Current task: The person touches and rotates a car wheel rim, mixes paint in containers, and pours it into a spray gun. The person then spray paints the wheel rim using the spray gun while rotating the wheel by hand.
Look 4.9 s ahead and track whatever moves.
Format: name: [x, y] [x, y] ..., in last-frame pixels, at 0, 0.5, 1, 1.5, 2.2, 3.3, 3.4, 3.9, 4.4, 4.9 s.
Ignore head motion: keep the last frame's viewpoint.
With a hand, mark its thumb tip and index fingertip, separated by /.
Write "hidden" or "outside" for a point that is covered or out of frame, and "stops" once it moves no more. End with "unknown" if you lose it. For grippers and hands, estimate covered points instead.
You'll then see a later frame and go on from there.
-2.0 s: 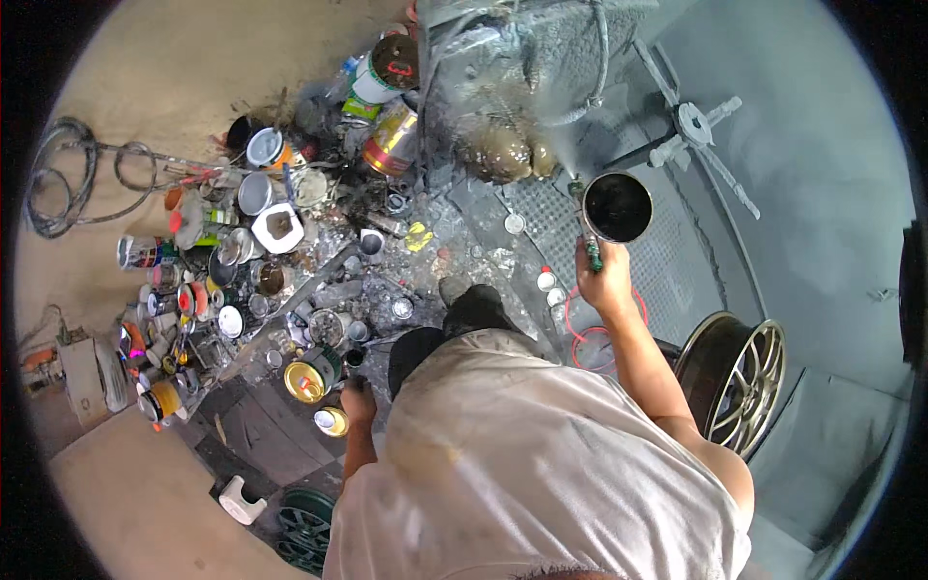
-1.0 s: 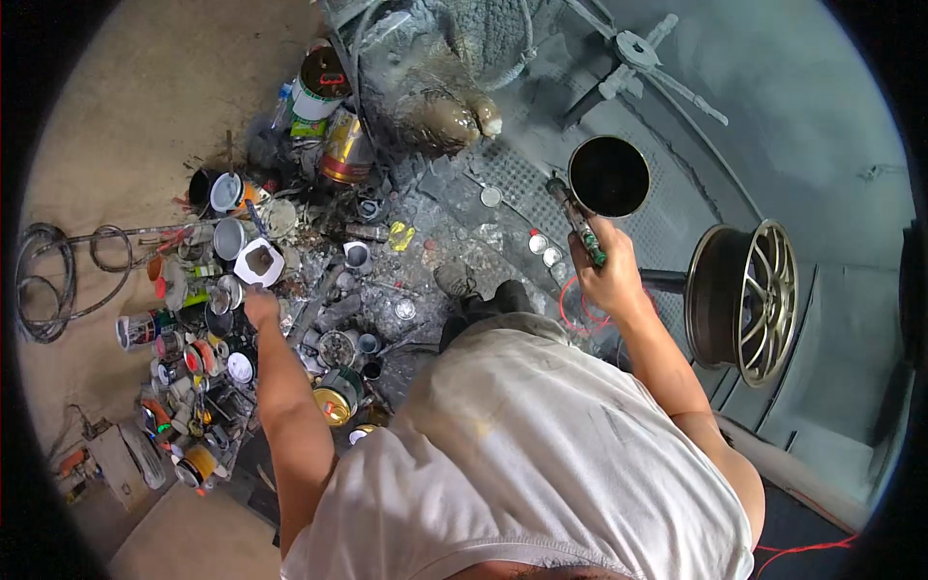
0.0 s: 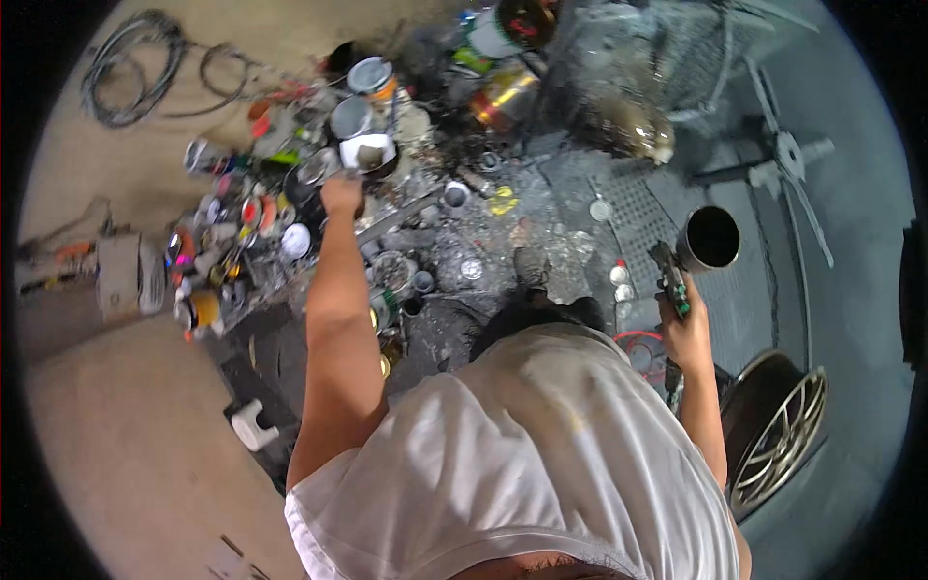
spray gun with metal cup: [693, 255] [609, 242] [454, 188] [455, 196] [690, 63] [670, 37] stops
white paper cone strainer: [368, 154] [355, 144] [291, 142] [415, 147] [743, 37] [707, 1] stops
metal mixing cup of bronze paint: [380, 164] [380, 164] [380, 164] [380, 164] [380, 164] [380, 154] [375, 159] [402, 206] [412, 328] [407, 406]
blue-handled stirring stick: [393, 116] [393, 116] [393, 116] [393, 116] [393, 116] [393, 116] [393, 116] [488, 147] [499, 259] [493, 285]
left hand: [365, 174]/[358, 173] [356, 158]/[351, 156] [325, 140]/[322, 135] [363, 210]/[352, 181] [469, 347]/[467, 331] [417, 154]/[371, 166] [409, 156]/[369, 167] [452, 212]/[391, 200] [469, 314]/[405, 288] [460, 378]/[394, 353]
right hand: [665, 302]/[675, 272] [608, 293]/[608, 262] [474, 241]/[473, 220] [459, 216]/[455, 184] [645, 21]/[654, 34] [631, 263]/[624, 214] [620, 262]/[610, 231] [454, 177]/[459, 160] [458, 320]/[448, 306] [443, 375]/[434, 360]

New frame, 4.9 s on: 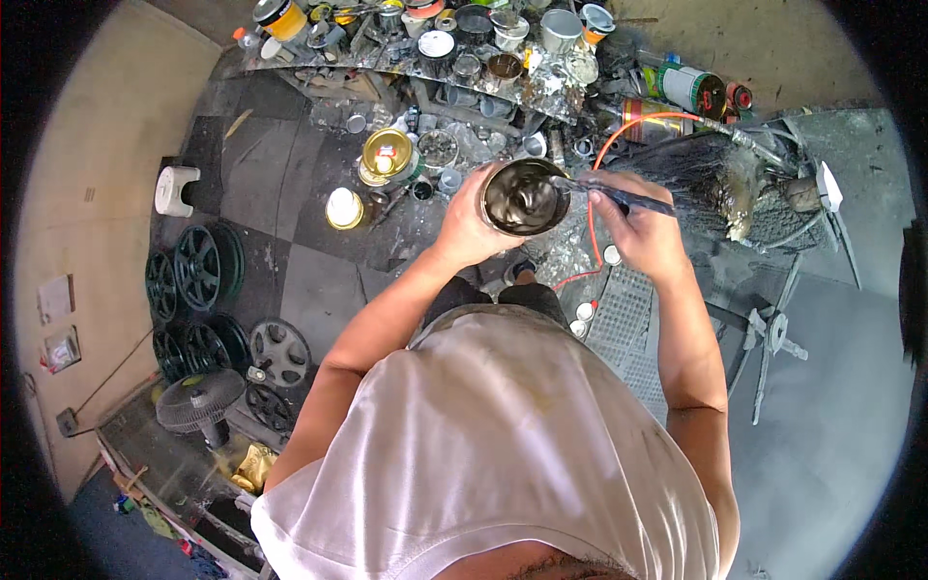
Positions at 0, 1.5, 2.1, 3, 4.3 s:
metal mixing cup of bronze paint: [525, 197] [578, 80] [585, 58] [514, 210] [534, 184]
blue-handled stirring stick: [612, 193] [622, 68] [648, 75] [583, 213] [591, 152]
left hand: [529, 235]/[504, 163] [573, 136]/[540, 76] [580, 106]/[550, 49] [520, 246]/[494, 182] [538, 221]/[510, 167]
right hand: [594, 195]/[592, 181] [624, 47]/[615, 40] [672, 52]/[661, 52] [579, 218]/[579, 209] [593, 239]/[605, 215]

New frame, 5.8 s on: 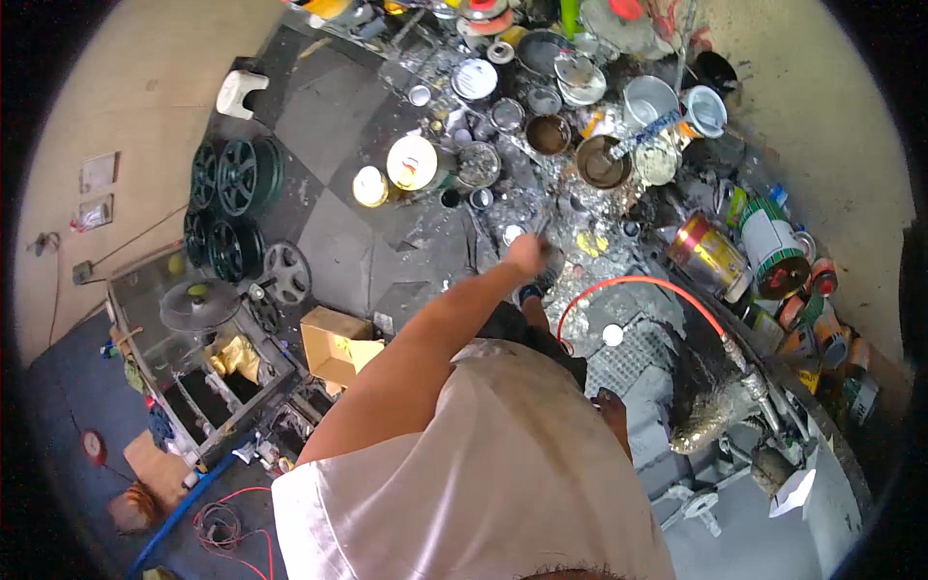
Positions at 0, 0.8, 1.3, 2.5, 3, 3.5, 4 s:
small yellow tint can: [387, 7] [387, 7] hidden [397, 5] [404, 3] [431, 142] [528, 267]
small yellow can lid: [389, 3] [389, 3] hidden [398, 4] [407, 0] [439, 142] [529, 259]
left hand: [549, 258]/[543, 250] [398, 24]/[399, 16] [417, 2]/outside [398, 19]/outside [406, 17]/outside [431, 171]/[456, 139] [508, 289]/[536, 260]
right hand: [602, 395]/[601, 389] [518, 413]/[520, 411] [492, 401]/[495, 399] [481, 367]/[493, 360] [486, 323]/[501, 318] [448, 231]/[489, 200] [492, 283]/[548, 254]

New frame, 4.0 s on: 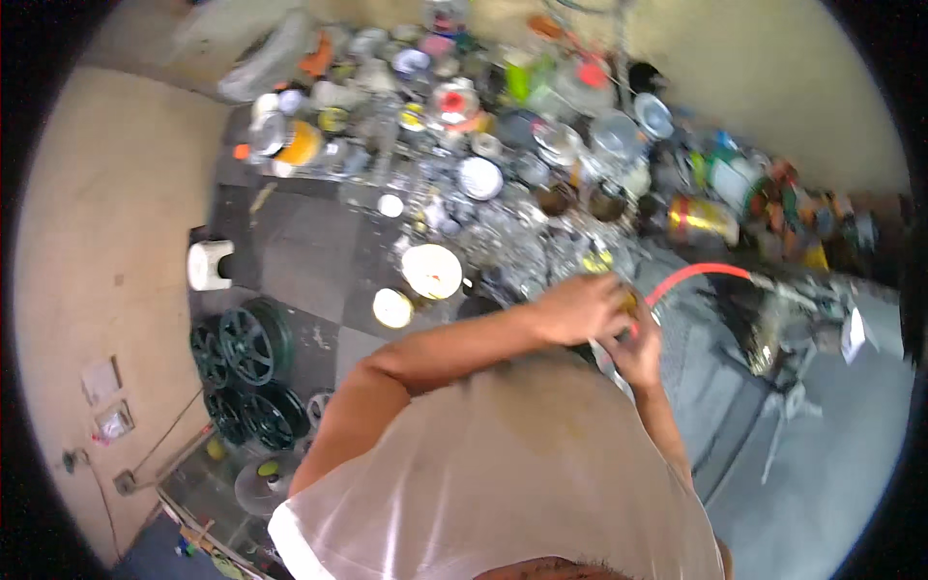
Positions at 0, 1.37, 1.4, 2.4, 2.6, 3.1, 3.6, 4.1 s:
blue-handled stirring stick: [626, 162] [626, 162] [626, 162] [626, 162] [626, 162] [626, 162] [625, 162] [632, 192]
small yellow tint can: [626, 307] [638, 196] [641, 196] [478, 263] [385, 143] [360, 122] [364, 131] [364, 131]
small yellow can lid: [625, 302] [521, 299] [525, 292] [480, 257] [386, 139] [373, 133] [363, 128] [363, 128]
left hand: [618, 330]/[622, 300] [509, 298]/[517, 297] [511, 292]/[519, 292] [479, 278]/[480, 233] [391, 157]/[384, 120] [364, 131]/[365, 109] [515, 288]/[512, 262] [620, 224]/[572, 195]
right hand: [596, 333]/[623, 290] [632, 213]/[644, 181] [632, 213]/[647, 184] [506, 315]/[527, 261] [551, 318]/[573, 284] [617, 259]/[629, 250] [615, 162]/[626, 164] [627, 195]/[628, 187]

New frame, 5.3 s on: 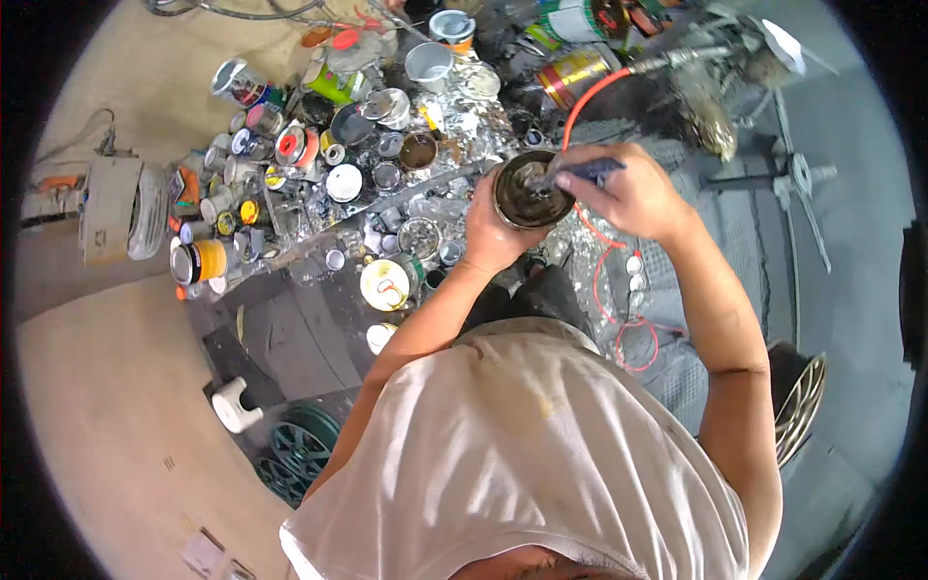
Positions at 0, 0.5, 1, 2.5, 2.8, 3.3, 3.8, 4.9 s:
metal mixing cup of bronze paint: [532, 190] [593, 333] [630, 419] [632, 477] [626, 475] [619, 470] [620, 471] [670, 357]
blue-handled stirring stick: [577, 173] [665, 381] [662, 479] [648, 517] [642, 526] [651, 515] [651, 514] [727, 386]
left hand: [552, 228]/[506, 164] [581, 345]/[577, 280] [598, 422]/[620, 371] [605, 467]/[631, 442] [599, 465]/[625, 439] [592, 464]/[617, 435] [593, 463]/[617, 435] [639, 364]/[657, 310]
right hand: [571, 175]/[577, 166] [639, 371]/[646, 352] [642, 466]/[646, 456] [636, 508]/[643, 505] [626, 513]/[634, 507] [637, 503]/[643, 498] [634, 501]/[639, 495] [753, 391]/[743, 384]

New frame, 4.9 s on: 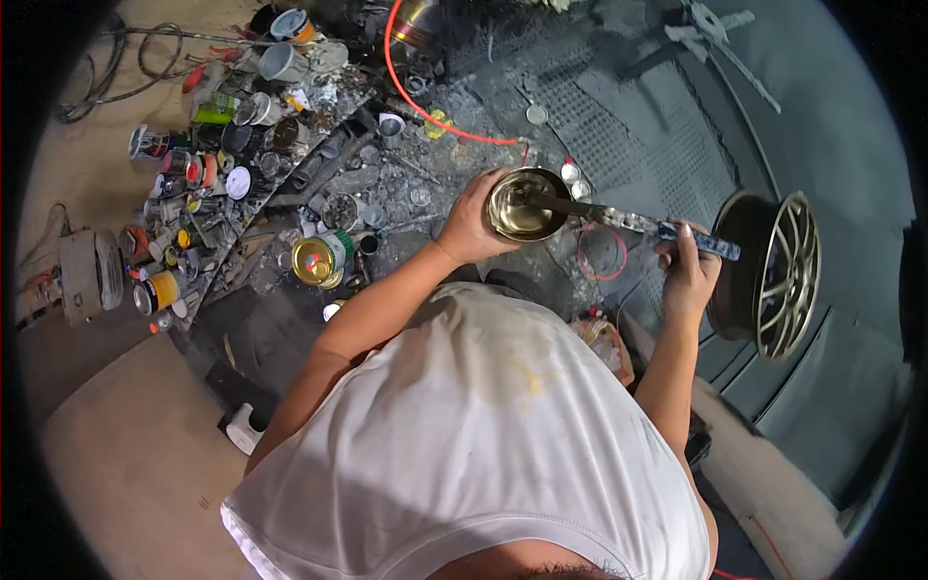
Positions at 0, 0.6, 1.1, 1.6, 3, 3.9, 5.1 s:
metal mixing cup of bronze paint: [526, 206] [502, 77] outside outside hidden [448, 42] [316, 114]
blue-handled stirring stick: [635, 223] [620, 83] outside outside outside [495, 41] [303, 80]
left hand: [525, 239]/[510, 169] [521, 101]/[475, 45] outside unknown
right hand: [687, 226]/[672, 224] [680, 30]/[664, 34] outside unknown

